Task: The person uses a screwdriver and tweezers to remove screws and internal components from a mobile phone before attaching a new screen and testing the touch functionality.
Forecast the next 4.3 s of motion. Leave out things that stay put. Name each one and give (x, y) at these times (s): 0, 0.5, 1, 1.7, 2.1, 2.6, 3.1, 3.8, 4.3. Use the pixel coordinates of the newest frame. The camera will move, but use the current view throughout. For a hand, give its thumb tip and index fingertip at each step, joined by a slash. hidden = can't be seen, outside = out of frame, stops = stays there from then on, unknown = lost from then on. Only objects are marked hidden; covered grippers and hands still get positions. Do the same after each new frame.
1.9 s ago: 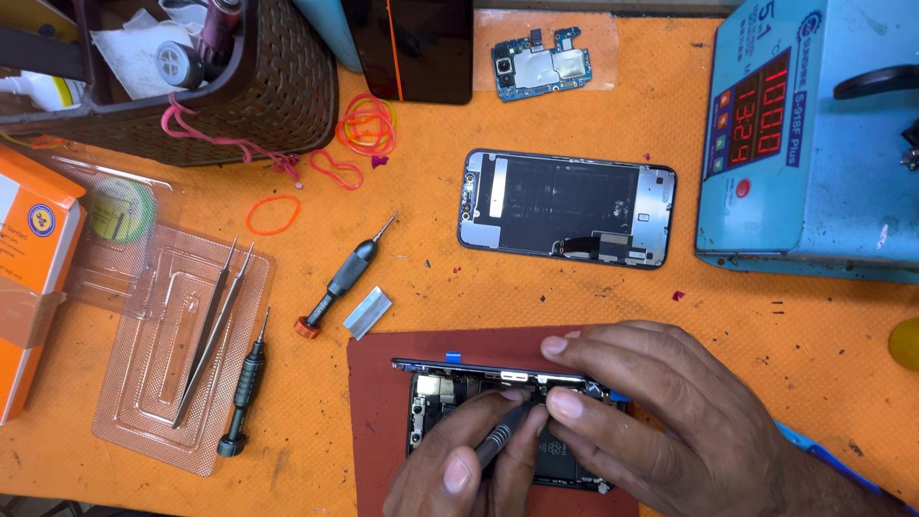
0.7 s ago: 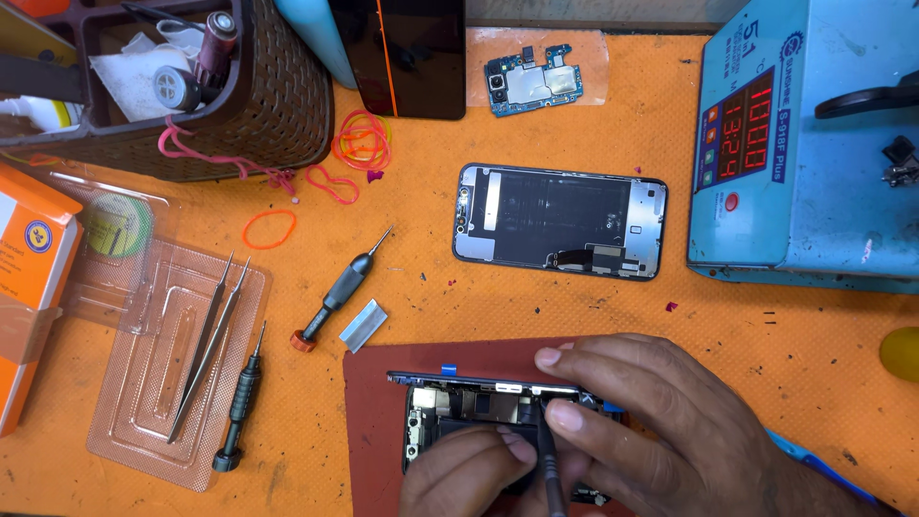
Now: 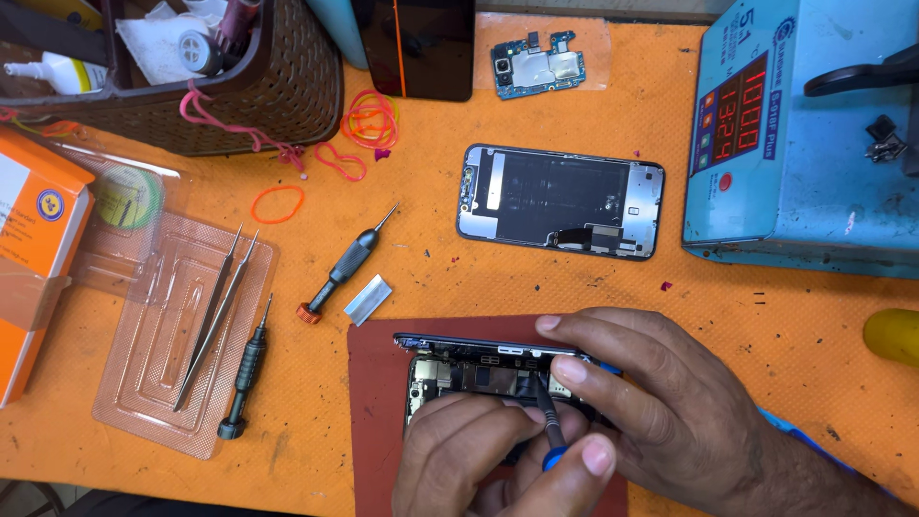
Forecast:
silver screwdriver with blue cap: (550, 422) (566, 446) (372, 501) (318, 399) stops
left hand: (601, 435)/(609, 446) (580, 432)/(628, 447) (417, 439)/(359, 440) (353, 435)/(327, 432) (591, 497)/(595, 469) (603, 497)/(596, 475) (595, 507)/(579, 496) (398, 475)/(409, 431) (300, 452)/(280, 439)

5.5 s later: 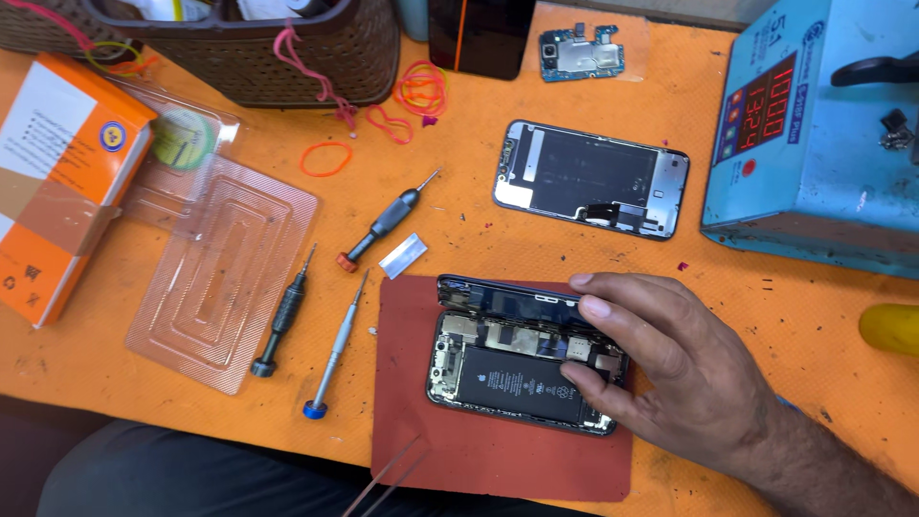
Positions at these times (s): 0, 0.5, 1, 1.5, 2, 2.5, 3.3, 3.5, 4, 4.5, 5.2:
metal tweezers: (376, 491) (407, 489) (515, 470) (521, 468) (524, 472) (522, 469) (529, 471) (528, 472) (527, 472) (601, 490) (569, 506)
left hand: (365, 450)/(340, 437) (424, 481)/(410, 467) (579, 444)/(564, 432) (578, 450)/(575, 429) (576, 452)/(573, 434) (572, 451)/(566, 434) (573, 458)/(571, 435) (572, 455)/(568, 434) (562, 460)/(555, 441) (590, 506)/(595, 470) (561, 514)/(572, 492)
right hand: (569, 373)/(591, 302) (571, 374)/(588, 302) (569, 372)/(582, 303) (568, 373)/(579, 301) (570, 370)/(580, 298) (571, 369)/(582, 298) (570, 370)/(583, 298) (570, 370)/(583, 298) (570, 370)/(579, 299) stops

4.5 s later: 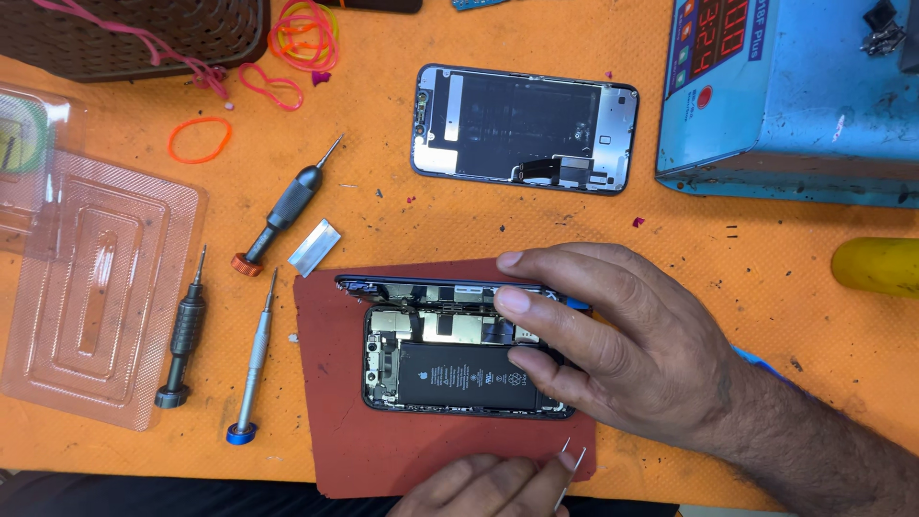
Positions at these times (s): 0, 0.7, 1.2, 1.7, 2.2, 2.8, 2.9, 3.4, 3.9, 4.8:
metal tweezers: (566, 474) (539, 481) (534, 476) (510, 475) (509, 476) (522, 491) (527, 497) (523, 480) (496, 505) (402, 492)
left hand: (556, 491)/(558, 456) (531, 489)/(541, 468) (548, 489)/(530, 486) (545, 463)/(508, 457) (547, 465)/(511, 455) (536, 488)/(519, 486) (535, 500)/(520, 488) (512, 478)/(526, 459) (500, 512)/(492, 506) (435, 462)/(391, 469)

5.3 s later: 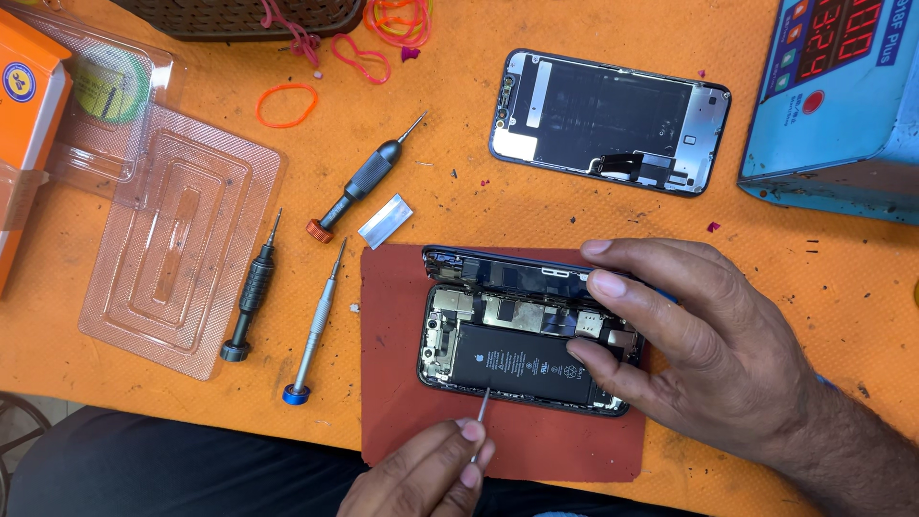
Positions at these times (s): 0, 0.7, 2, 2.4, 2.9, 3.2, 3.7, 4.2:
metal tweezers: (475, 438) (454, 450) (428, 474) (425, 481) (431, 474) (434, 470) stops
left hand: (470, 451)/(473, 438) (464, 444)/(439, 476) (449, 467)/(431, 457) (456, 455)/(426, 440) (459, 455)/(443, 488) (489, 502)/(483, 494) (453, 458)/(436, 449) (455, 443)/(434, 423)

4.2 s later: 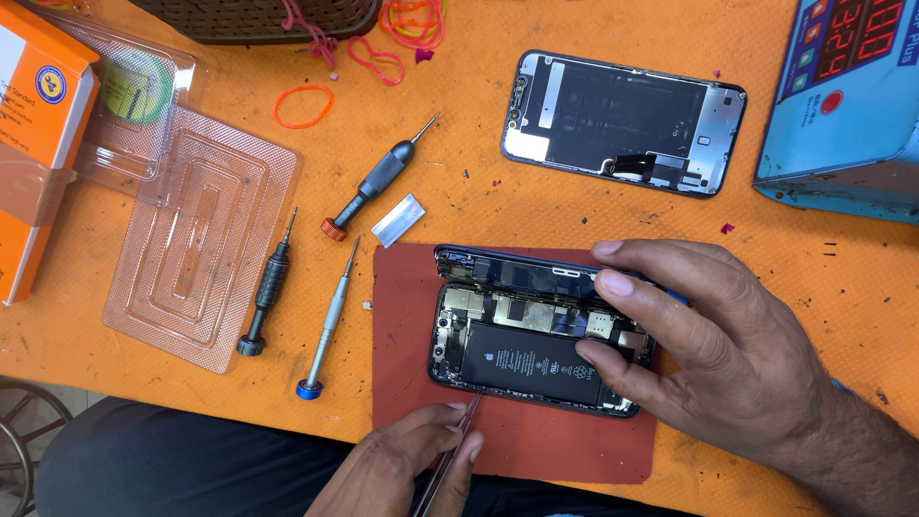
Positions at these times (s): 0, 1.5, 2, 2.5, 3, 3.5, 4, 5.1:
metal tweezers: (445, 462) (432, 464) (421, 451) (412, 453) (403, 455) (262, 379) (302, 310) (302, 310)
smartphone with blue-edged screen: (543, 277) (551, 278) (550, 279) (547, 279) (555, 281) (548, 287) (542, 299) (579, 298)
left hand: (467, 443)/(446, 423) (432, 466)/(412, 498) (420, 463)/(408, 463) (422, 477)/(414, 421) (406, 487)/(411, 454) (259, 364)/(270, 321) (269, 328)/(282, 267) (485, 312)/(475, 248)
right hand: (590, 358)/(605, 275) (593, 360)/(613, 280) (593, 359)/(614, 281) (591, 361)/(611, 279) (605, 350)/(623, 281) (598, 356)/(621, 287) (600, 349)/(640, 293) (655, 332)/(724, 235)

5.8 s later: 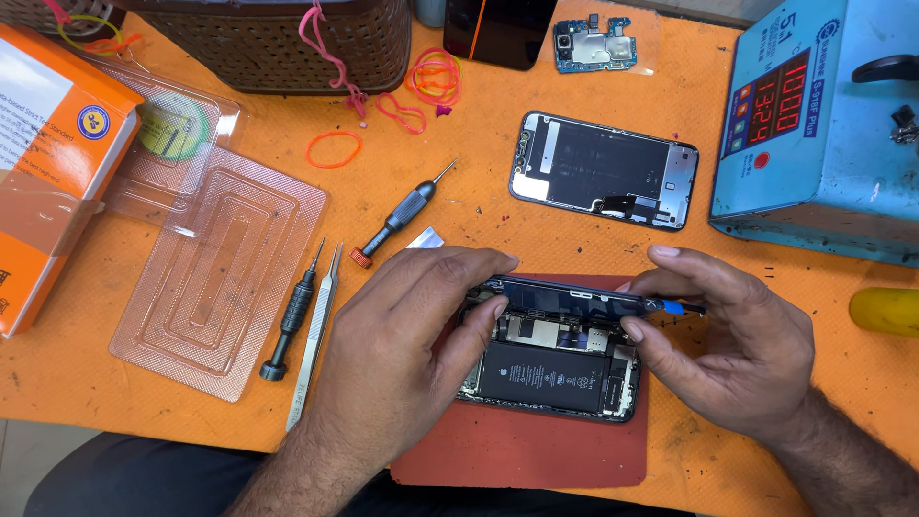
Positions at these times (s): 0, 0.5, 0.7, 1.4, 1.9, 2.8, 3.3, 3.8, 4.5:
smartphone with blue-edged screen: (573, 303) (573, 291) (574, 291) (564, 362) (553, 365) (547, 360) (533, 363) (528, 353) (554, 376)
left hand: (498, 311)/(495, 266) (497, 296)/(492, 246) (498, 293)/(492, 240) (482, 396)/(474, 366) (472, 423)/(474, 394) (454, 406)/(444, 350) (453, 388)/(440, 355) (446, 398)/(437, 361) (454, 412)/(443, 378)
right hand: (632, 325)/(664, 253) (640, 307)/(668, 235) (637, 306)/(669, 233) (609, 406)/(605, 303) (619, 440)/(589, 311) (571, 421)/(561, 287) (553, 413)/(552, 305) (564, 419)/(529, 296) (613, 474)/(602, 321)

